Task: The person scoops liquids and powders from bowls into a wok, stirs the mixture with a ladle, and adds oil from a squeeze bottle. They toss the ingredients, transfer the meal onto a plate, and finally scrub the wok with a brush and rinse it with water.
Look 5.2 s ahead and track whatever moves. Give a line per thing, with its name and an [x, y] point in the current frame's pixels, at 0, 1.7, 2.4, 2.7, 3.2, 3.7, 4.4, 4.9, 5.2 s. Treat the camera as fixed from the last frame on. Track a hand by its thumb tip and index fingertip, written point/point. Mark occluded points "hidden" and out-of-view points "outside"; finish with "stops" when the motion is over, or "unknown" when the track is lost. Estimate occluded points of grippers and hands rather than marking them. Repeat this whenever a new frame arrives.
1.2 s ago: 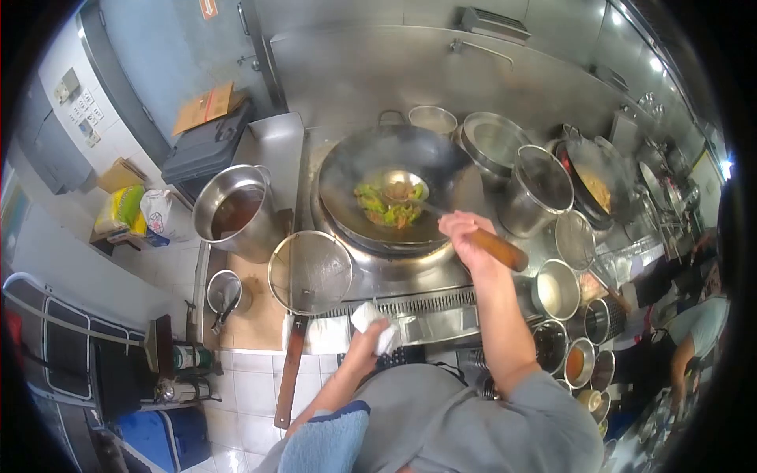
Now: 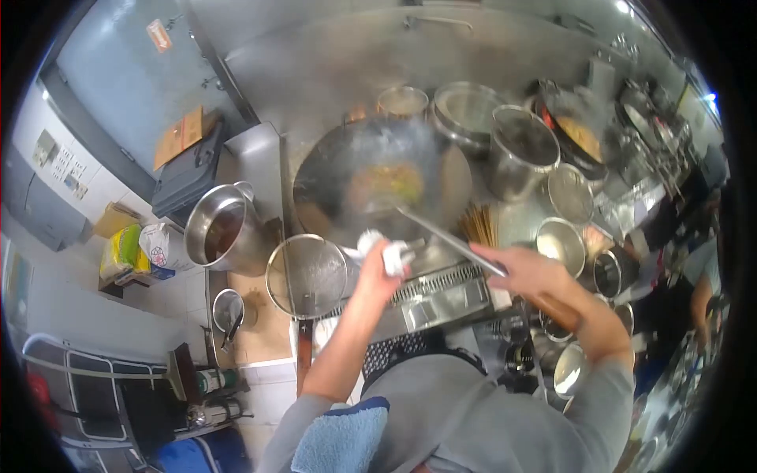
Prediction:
long steel ladle with wooden handle: [464, 250] [425, 107] [512, 172] [536, 254] [586, 310] [594, 312] stops
large black wok: [381, 192] [377, 174] stops
white folded cloth: [383, 252] [362, 343] [390, 332] [443, 336] [526, 251] [536, 247] [542, 243] stops
left hand: [389, 241]/[393, 238] [368, 337]/[367, 330] [398, 328]/[399, 322] [454, 333]/[453, 325] [538, 255]/[523, 245] [546, 253]/[533, 240] [552, 251]/[535, 235] stops
right hand: [488, 280]/[470, 238] [426, 123]/[428, 121] [504, 228]/[520, 197] [533, 314]/[541, 283] [579, 354]/[590, 329] [592, 349]/[596, 325] [599, 349]/[598, 325] [598, 352]/[597, 329] [604, 351]/[599, 333]

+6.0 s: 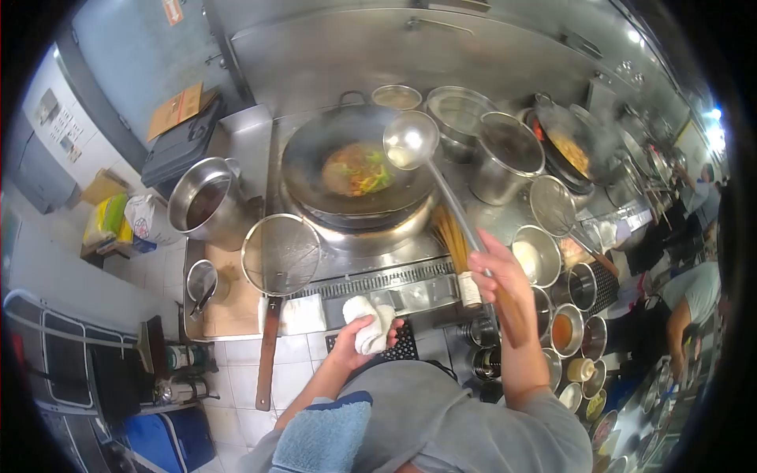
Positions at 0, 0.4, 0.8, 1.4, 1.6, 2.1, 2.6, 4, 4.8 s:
long steel ladle with wooden handle: [458, 215] [414, 187] [420, 196] [443, 221] [430, 217] [416, 211] [434, 237] [415, 219] [217, 217]
white folded cloth: [369, 323] [350, 281] [347, 217] [364, 239] [363, 226] [361, 231] [352, 223] [348, 315] [316, 331]
stir-fried meat and green peppers: [357, 170] [357, 170] [356, 180] [365, 187] [369, 167] [361, 174] stops
left hand: [369, 316]/[391, 312] [343, 265]/[364, 269] [348, 201]/[356, 204] [365, 219]/[368, 217] [366, 221]/[371, 220] [362, 224]/[368, 226] [352, 213]/[358, 213] [352, 303]/[362, 306] [321, 323]/[328, 321]
right hand: [478, 255]/[469, 230] [417, 222]/[422, 192] [438, 232]/[429, 198] [480, 271]/[461, 226] [453, 261]/[442, 220] [438, 251]/[426, 213] [454, 277]/[445, 233] [416, 266]/[425, 237] [230, 250]/[234, 218]

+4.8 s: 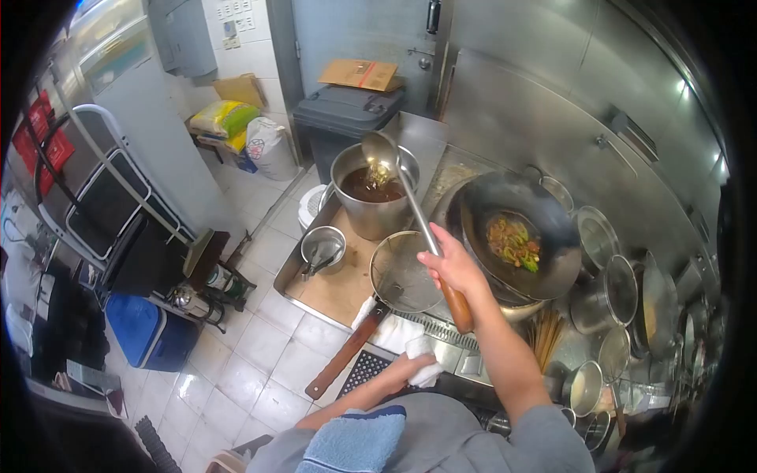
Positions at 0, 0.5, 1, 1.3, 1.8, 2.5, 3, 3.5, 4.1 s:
long steel ladle with wooden handle: [419, 216] [557, 266] [542, 282] [565, 316] [568, 316] [558, 315] [553, 313] [541, 313] [609, 268]
large black wok: [517, 235] [517, 235] [527, 239] [519, 237] [522, 242] [510, 260] [519, 248] [516, 243] [516, 238]
white folded cloth: [422, 361] [445, 353] [504, 299] [505, 286] [513, 308] [492, 332] [499, 312] [502, 284] [450, 362]
stir-fried meat and green peppers: [512, 241] [512, 241] [512, 241] [523, 253] [521, 249] [521, 237] [525, 240] [511, 244] [512, 239]
left hand: [434, 357]/[437, 358] [457, 352]/[457, 352] [508, 280]/[515, 292] [513, 280]/[514, 283] [517, 307]/[518, 307] [501, 318]/[503, 316] [503, 305]/[504, 307] [508, 277]/[510, 279] [459, 346]/[458, 346]
right hand: [419, 256]/[429, 226] [551, 331]/[564, 294] [543, 318]/[550, 288] [560, 358]/[569, 327] [564, 353]/[570, 322] [552, 354]/[564, 322] [548, 355]/[560, 323] [523, 363]/[543, 343] [598, 274]/[600, 274]

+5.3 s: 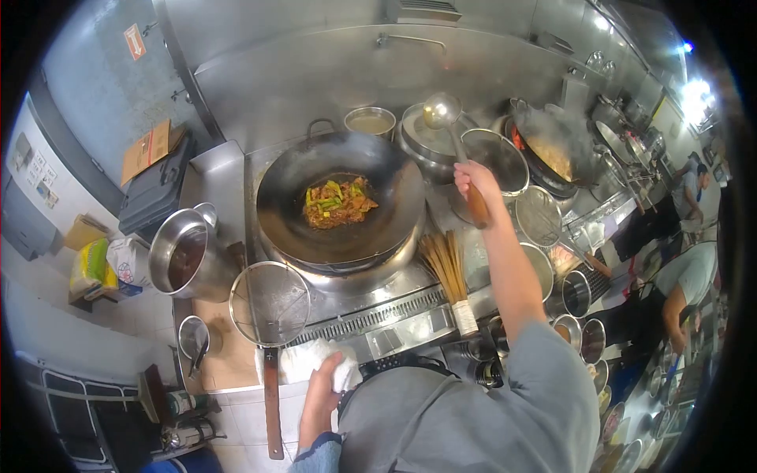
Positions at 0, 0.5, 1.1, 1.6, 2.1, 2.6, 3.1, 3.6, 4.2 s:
long steel ladle with wooden handle: [459, 151] [430, 212] [446, 147] [463, 79] [486, 125] [374, 230] [453, 282] [428, 257] [447, 295]
large black wok: [339, 199] [339, 199] [339, 199] [339, 199] [339, 199] [340, 200] [345, 213] stops
white folded cloth: [337, 365] [341, 344] [334, 346] [348, 355] [335, 291] [337, 268] [363, 290] [359, 284] [347, 284]
stir-fried meat and green peppers: [338, 202] [338, 202] [338, 202] [338, 202] [338, 202] [337, 205] [356, 205] [338, 202] [346, 219]
left hand: [336, 354]/[344, 351] [346, 336]/[357, 339] [332, 334]/[345, 330] [349, 351]/[352, 340] [322, 271]/[344, 272] [338, 256]/[342, 255] [358, 270]/[363, 269] [358, 274]/[363, 273] [344, 267]/[350, 266]
right hand: [456, 164]/[460, 164] [442, 263]/[450, 226] [443, 174]/[450, 152] [458, 99]/[463, 92] [484, 167]/[492, 141] [396, 263]/[390, 229] [490, 318]/[469, 280] [451, 285]/[433, 250] [484, 332]/[466, 291]

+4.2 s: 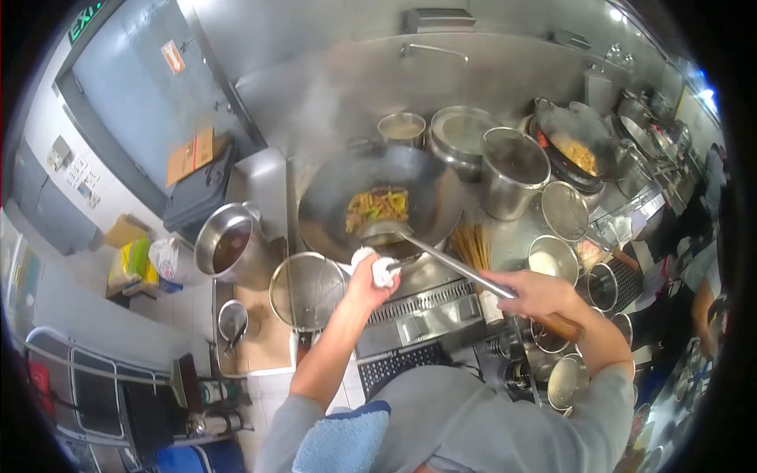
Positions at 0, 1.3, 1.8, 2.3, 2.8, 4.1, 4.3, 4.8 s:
long steel ladle with wooden handle: [464, 270] [437, 250] [424, 254] [446, 272] [384, 300] outside outside outside
large black wok: [381, 205] [385, 200] [383, 204] [375, 210] [399, 220] [476, 333] [492, 395] [472, 447]
white folded cloth: [377, 267] [390, 276] [383, 286] [353, 286] [364, 294] [361, 379] [384, 418] [365, 470]
stir-fried meat and green peppers: [377, 209] [382, 195] [371, 202] [364, 222] [374, 243] [486, 388] [513, 465] outside
left hand: [375, 251]/[380, 251] [388, 270]/[393, 269] [384, 284]/[386, 283] [359, 279]/[363, 280] [372, 292]/[373, 291] [366, 383]/[378, 384] [387, 422]/[391, 422] outside/[376, 472]
right hand: [498, 304]/[482, 267] [462, 288]/[450, 253] [453, 299]/[445, 260] [449, 325]/[461, 290] [390, 309]/[393, 314] outside outside outside

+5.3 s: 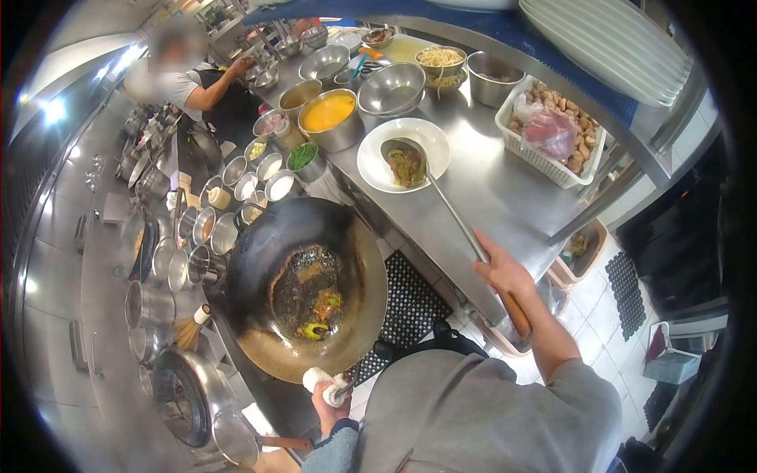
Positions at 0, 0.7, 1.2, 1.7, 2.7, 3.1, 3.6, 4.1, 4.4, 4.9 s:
long steel ladle with wooden handle: [460, 222] [481, 215] [479, 208] [480, 207] [414, 289] [356, 355] [347, 380] [383, 333] [373, 372] [385, 332]
large black wok: [305, 290] [303, 291] [307, 293] [311, 291] [308, 311] [295, 327] [319, 340] [310, 343] [321, 342] [316, 348]
white folded cloth: [326, 385] [323, 385] [325, 383] [328, 383] [328, 395] [331, 389] [342, 396] [342, 410] [347, 390] [343, 413]
left hand: [327, 382]/[330, 372] [322, 381]/[327, 371] [324, 380]/[329, 372] [329, 383]/[332, 374] [330, 391]/[332, 391] [334, 386]/[336, 382] [343, 393]/[347, 390] [342, 405]/[346, 400] [346, 384]/[351, 383] [345, 407]/[350, 404]
right hand: [477, 267]/[478, 231] [502, 250]/[492, 210] [507, 243]/[493, 205] [506, 239]/[492, 202] [455, 329]/[443, 298] [370, 380]/[366, 355] [371, 390]/[361, 379] [411, 357]/[396, 331] [402, 380]/[388, 370] [403, 352]/[389, 334]

